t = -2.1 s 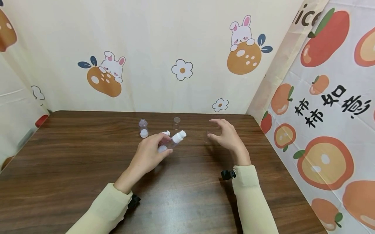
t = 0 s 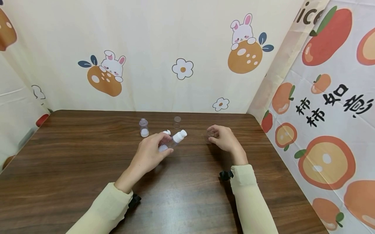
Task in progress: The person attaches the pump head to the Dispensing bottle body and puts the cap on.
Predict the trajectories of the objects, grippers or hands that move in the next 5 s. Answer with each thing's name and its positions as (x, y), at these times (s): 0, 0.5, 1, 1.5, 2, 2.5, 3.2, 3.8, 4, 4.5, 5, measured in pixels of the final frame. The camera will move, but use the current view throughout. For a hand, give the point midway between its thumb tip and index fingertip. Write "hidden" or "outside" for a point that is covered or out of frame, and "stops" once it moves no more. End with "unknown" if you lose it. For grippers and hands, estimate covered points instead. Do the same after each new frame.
transparent plastic cap: (210, 133) (210, 130) (208, 126) (201, 125) (192, 125) (189, 128) (185, 131) (182, 134) stops
right hand: (209, 135) (209, 131) (208, 125) (203, 123) (196, 124) (191, 127) (187, 130) (184, 132) (183, 133) stops

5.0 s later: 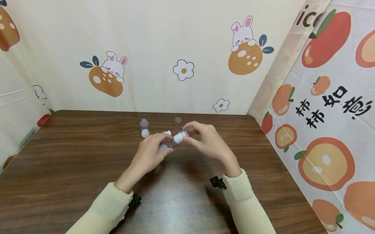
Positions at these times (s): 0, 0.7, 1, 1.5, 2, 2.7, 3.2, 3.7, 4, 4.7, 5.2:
clear dispensing bottle with white pump: (173, 142) (173, 142) (173, 142) (173, 142) (172, 141) (137, 116) (112, 106) (104, 109) (113, 112) (123, 117) (124, 118)
transparent plastic cap: (181, 136) (181, 137) (181, 137) (182, 137) (181, 135) (141, 107) (111, 96) (101, 100) (110, 105) (121, 110) (122, 111)
left hand: (172, 146) (172, 146) (172, 146) (172, 146) (171, 145) (136, 120) (111, 109) (103, 110) (112, 113) (122, 119) (123, 121)
right hand: (183, 136) (183, 137) (183, 137) (182, 137) (184, 134) (195, 127) (196, 129) (195, 130) stops

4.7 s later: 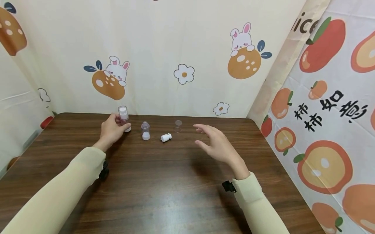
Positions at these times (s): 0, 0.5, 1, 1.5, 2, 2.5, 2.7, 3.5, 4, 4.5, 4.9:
left hand: (124, 122) (124, 123) (120, 124) (130, 126) (140, 128) (144, 129) (144, 129) (145, 129) (147, 129) (149, 134) (149, 137)
right hand: (194, 134) (195, 135) (198, 134) (196, 132) (190, 130) (185, 132) (185, 134) (183, 133) (181, 131) (174, 132) (169, 135)

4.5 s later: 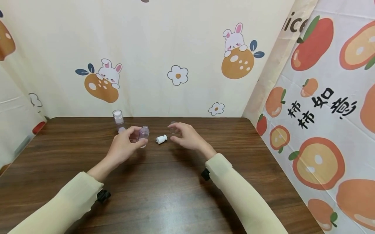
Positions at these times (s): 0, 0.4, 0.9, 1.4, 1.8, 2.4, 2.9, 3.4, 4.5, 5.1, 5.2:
clear dispensing bottle body: (144, 136) (144, 139) (144, 141) (145, 140) (145, 140) (145, 137) (148, 137) (154, 138) (157, 142) stops
white pump head: (162, 139) (162, 139) (161, 139) (160, 140) (162, 143) (167, 136) (175, 132) (179, 129) (176, 133) (173, 136) (173, 136)
left hand: (143, 136) (144, 139) (144, 141) (146, 141) (146, 141) (145, 138) (149, 138) (154, 139) (158, 143) stops
right hand: (169, 133) (165, 137) (161, 138) (160, 142) (162, 144) (167, 139) (174, 134) (178, 131) (175, 135) (173, 137) (172, 138)

